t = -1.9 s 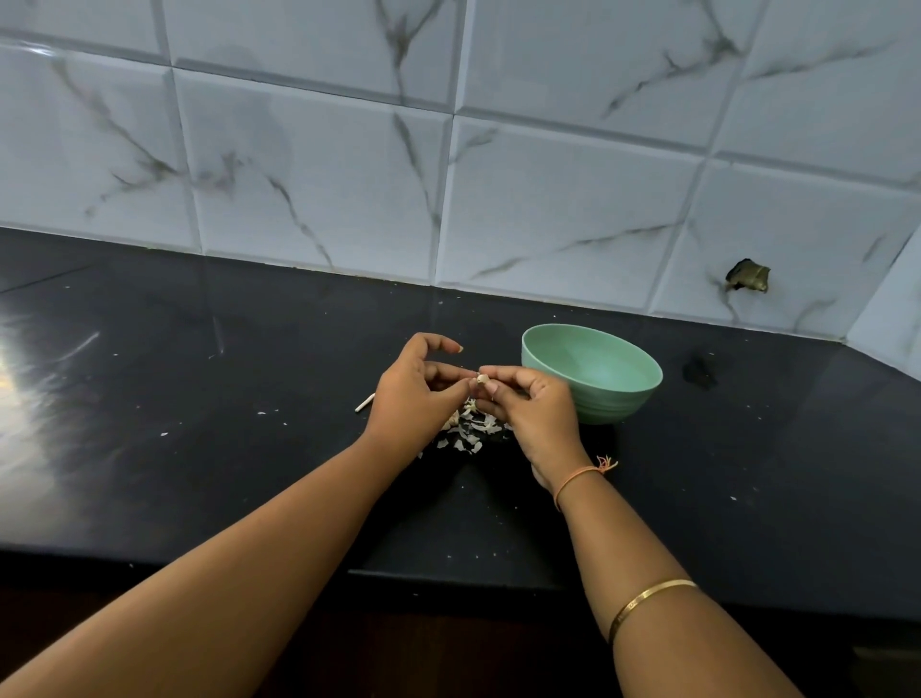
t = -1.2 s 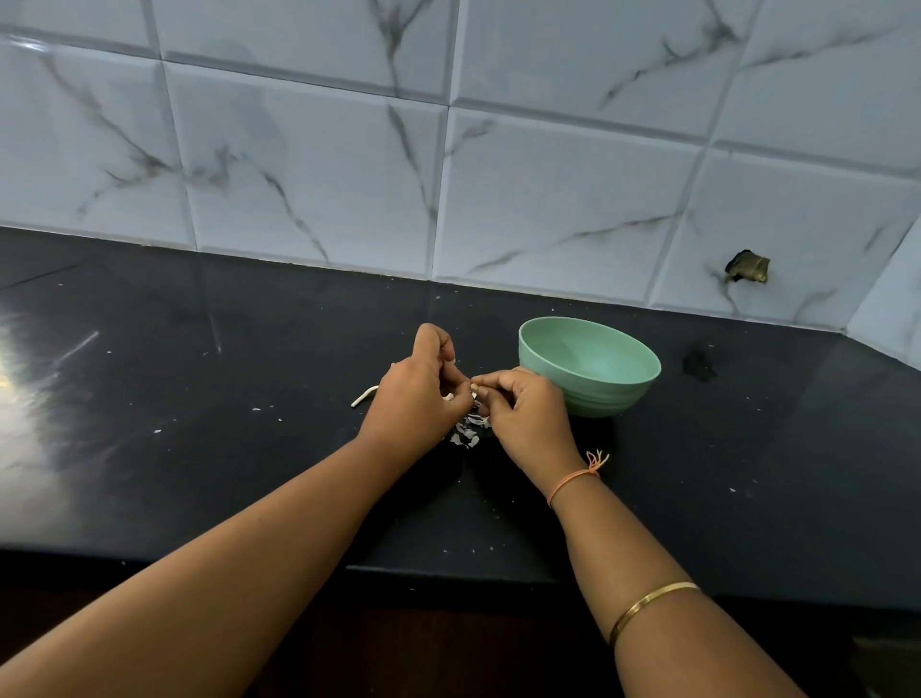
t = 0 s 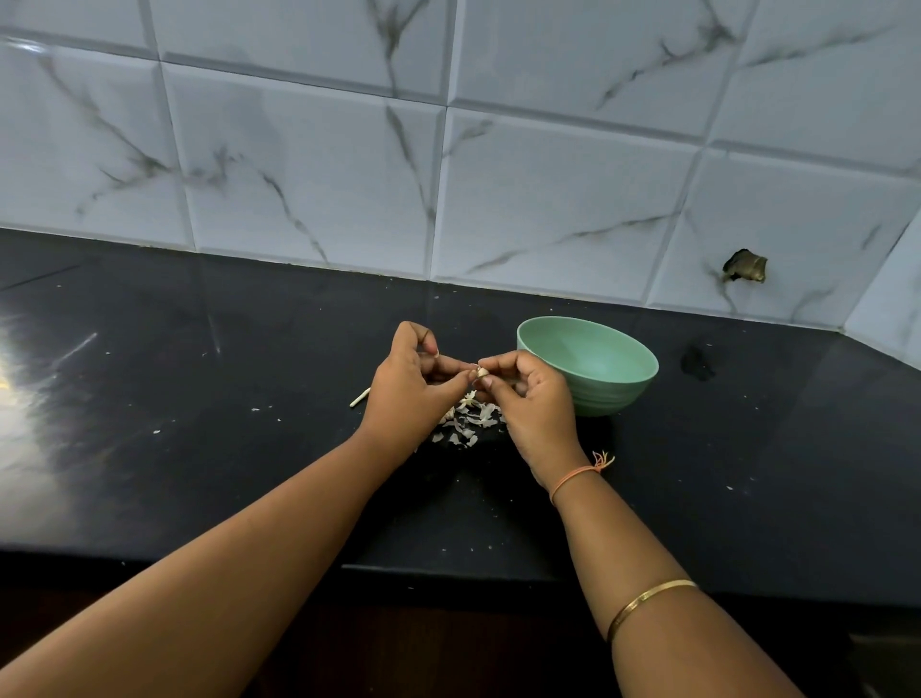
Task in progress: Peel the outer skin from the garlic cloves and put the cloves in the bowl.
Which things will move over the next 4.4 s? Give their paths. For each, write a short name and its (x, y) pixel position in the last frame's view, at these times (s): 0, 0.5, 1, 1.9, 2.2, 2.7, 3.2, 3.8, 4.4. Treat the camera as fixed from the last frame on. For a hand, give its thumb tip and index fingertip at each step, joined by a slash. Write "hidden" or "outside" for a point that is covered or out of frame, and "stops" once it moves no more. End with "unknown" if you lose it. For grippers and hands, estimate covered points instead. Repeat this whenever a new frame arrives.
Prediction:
left hand: (476, 371)/(438, 357) (462, 374)/(429, 358) (470, 373)/(434, 364) (458, 375)/(423, 363) (449, 368)/(418, 360) (467, 368)/(429, 359) (472, 374)/(434, 365) (464, 379)/(432, 365) (441, 369)/(418, 360)

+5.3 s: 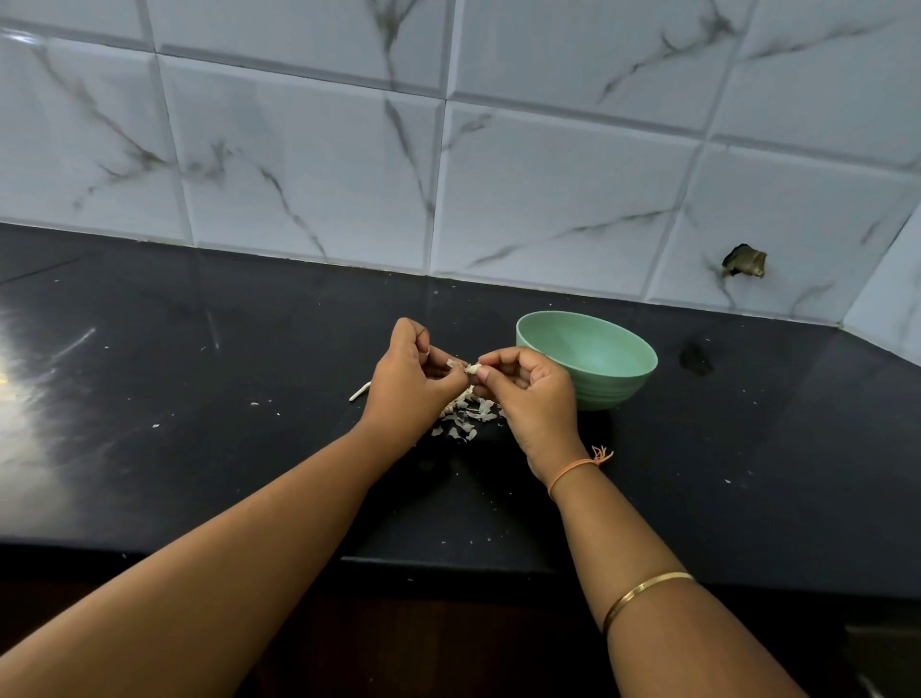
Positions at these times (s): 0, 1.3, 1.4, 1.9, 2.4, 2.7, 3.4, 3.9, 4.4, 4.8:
small garlic clove: (473, 370) (473, 367) (475, 366) (483, 359) (474, 364) (479, 367) (473, 368) (498, 361) (485, 358) (493, 344)
left hand: (457, 364)/(431, 353) (435, 352)/(409, 348) (428, 350)/(406, 346) (464, 359)/(428, 343) (475, 360)/(437, 345) (474, 356)/(438, 345) (465, 364)/(430, 347) (453, 351)/(421, 341) (435, 353)/(410, 339) (404, 333)/(387, 330)
right hand: (478, 372)/(479, 364) (469, 379)/(475, 359) (471, 377)/(476, 356) (482, 368)/(481, 351) (471, 373)/(473, 356) (482, 373)/(476, 360) (471, 375)/(466, 364) (496, 362)/(493, 345) (483, 370)/(492, 349) (497, 352)/(491, 342)

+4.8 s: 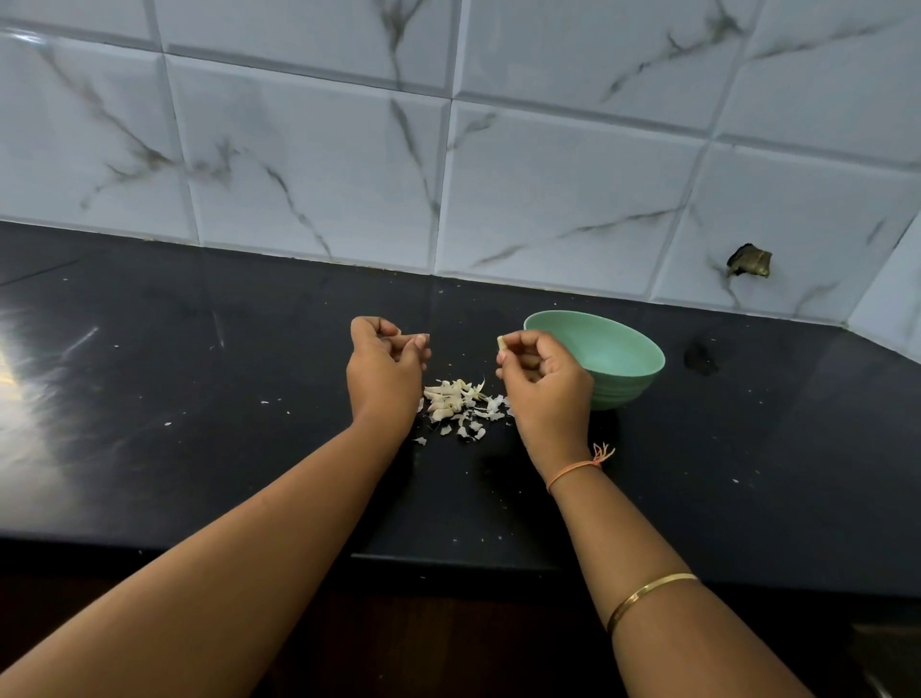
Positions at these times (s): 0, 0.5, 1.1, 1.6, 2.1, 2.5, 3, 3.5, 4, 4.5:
small garlic clove: (502, 344) (548, 340) hidden hidden hidden hidden hidden hidden hidden hidden
small garlic clove: hidden hidden hidden (462, 405) (490, 360) (485, 365) (494, 369) (487, 377) (490, 362) (483, 368)
left hand: (414, 332)/(397, 329) (418, 334)/(403, 326) (418, 334)/(403, 327) (420, 332)/(404, 327) (432, 333)/(414, 327) (432, 333)/(414, 329) (429, 332)/(411, 328) (438, 332)/(416, 327) (481, 365)/(459, 346) (475, 367)/(444, 346)
right hand: (506, 352)/(501, 342) (572, 331)/(553, 323) (482, 394)/(445, 396) (464, 402)/(456, 398) (491, 363)/(478, 335) (483, 369)/(478, 353) (494, 368)/(493, 364) (489, 371)/(487, 376) (498, 361)/(492, 359) (489, 370)/(481, 372)

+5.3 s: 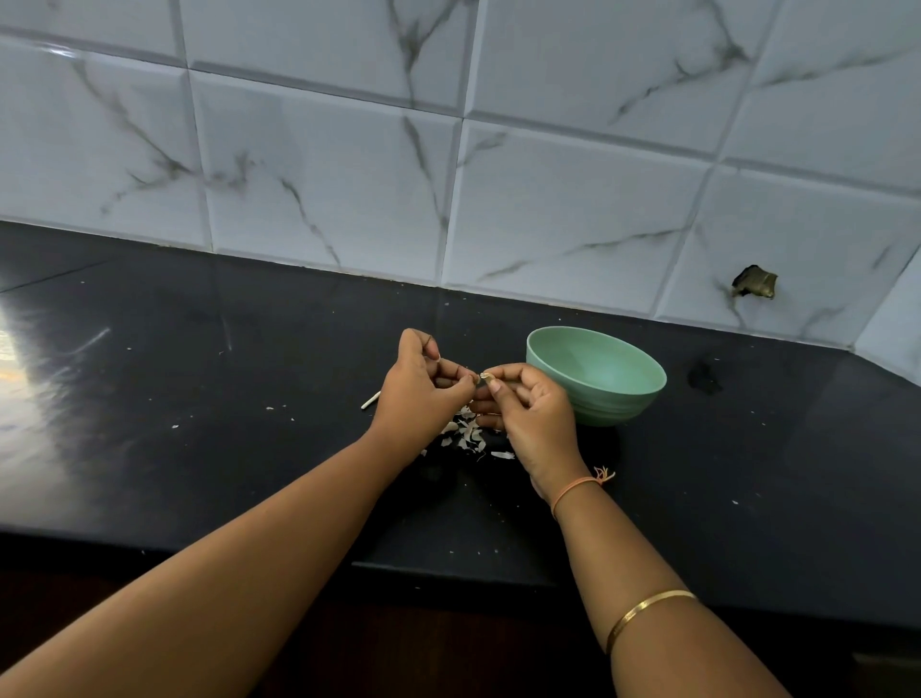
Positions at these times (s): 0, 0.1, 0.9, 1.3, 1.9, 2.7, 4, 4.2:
left hand: (468, 376)/(440, 358) (475, 378)/(444, 359) (470, 380)/(439, 361) (454, 370)/(427, 359) (479, 373)/(441, 360) (449, 375)/(424, 361) (470, 377)/(437, 362) (470, 377)/(437, 361)
right hand: (491, 381)/(483, 380) (489, 382)/(484, 377) (474, 389)/(478, 383) (496, 376)/(495, 369) (484, 382)/(484, 378) (501, 375)/(502, 369) (493, 384)/(488, 379) (486, 386)/(480, 379)

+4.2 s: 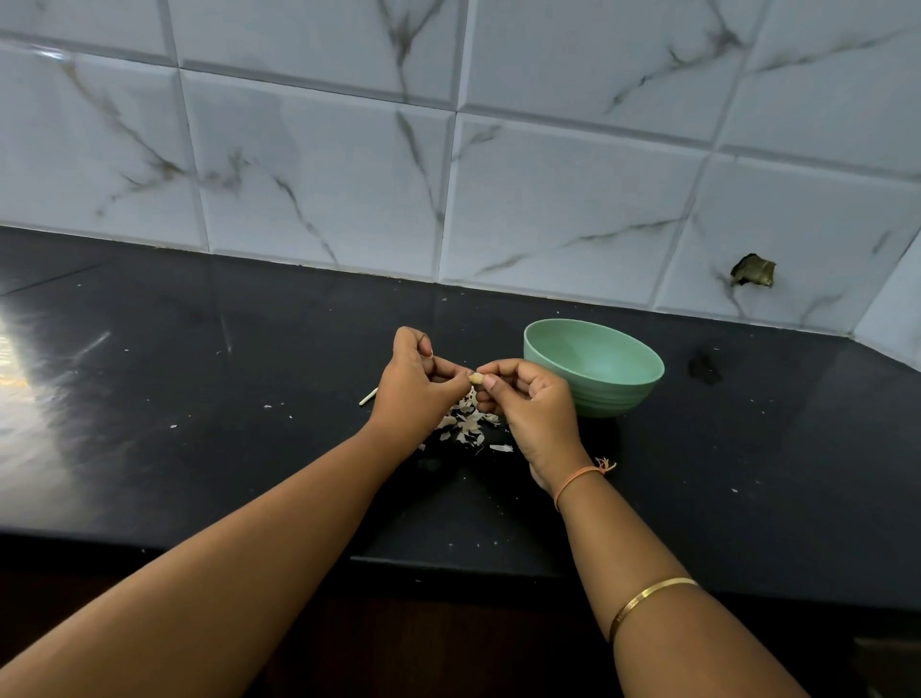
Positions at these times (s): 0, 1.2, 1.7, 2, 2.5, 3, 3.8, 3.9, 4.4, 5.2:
small garlic clove: (476, 379) (496, 360) (493, 366) (493, 363) (485, 373) (484, 374) (504, 359) (495, 367) (484, 371) (475, 379)
left hand: (467, 371)/(434, 355) (461, 370)/(429, 356) (450, 373)/(427, 359) (436, 369)/(417, 358) (469, 367)/(440, 350) (477, 367)/(438, 353) (449, 367)/(425, 355) (458, 364)/(432, 354) (474, 368)/(436, 364) (464, 377)/(435, 365)
right hand: (484, 379)/(477, 373) (494, 367)/(488, 354) (492, 374)/(483, 359) (486, 369)/(488, 354) (479, 383)/(484, 365) (482, 384)/(483, 374) (502, 367)/(504, 358) (496, 370)/(494, 361) (493, 377)/(488, 371) (475, 386)/(473, 382)

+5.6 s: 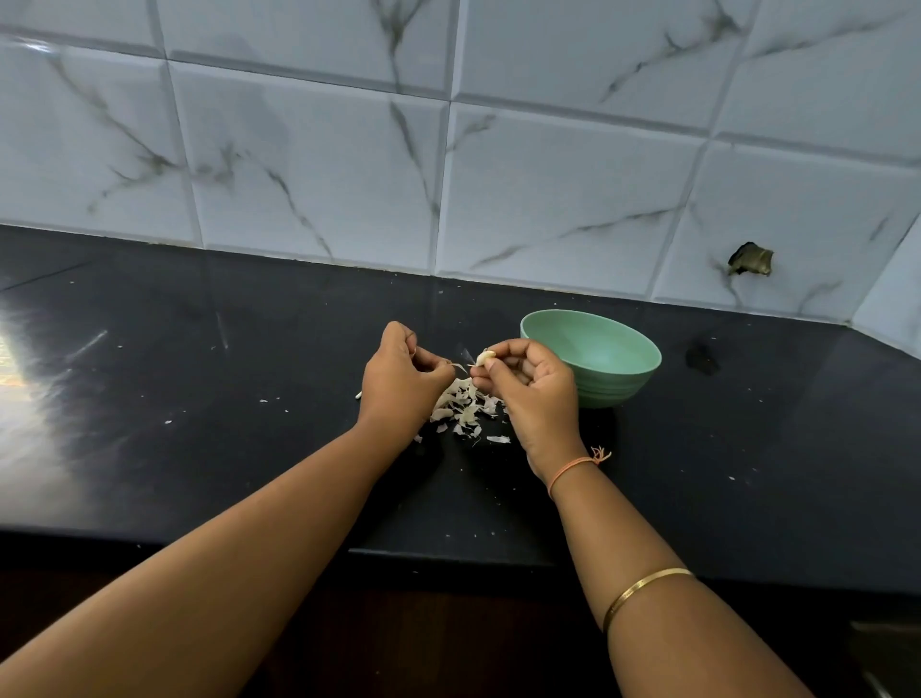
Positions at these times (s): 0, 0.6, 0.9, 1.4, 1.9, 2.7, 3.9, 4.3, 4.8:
small garlic clove: (485, 357) (485, 362) (476, 365) (480, 367) (480, 368) (476, 374) (477, 368) (493, 359) (489, 362)
left hand: (438, 364)/(418, 353) (468, 360)/(434, 355) (465, 357)/(431, 354) (468, 358)/(434, 355) (467, 364)/(434, 356) (468, 372)/(436, 359) (468, 367)/(435, 358) (437, 358)/(415, 350) (472, 364)/(435, 356)
right hand: (487, 360)/(490, 356) (482, 364)/(489, 360) (469, 371)/(479, 365) (485, 367)/(479, 357) (478, 378)/(479, 354) (482, 374)/(475, 358) (476, 374)/(471, 362) (490, 364)/(493, 355) (490, 364)/(491, 357)

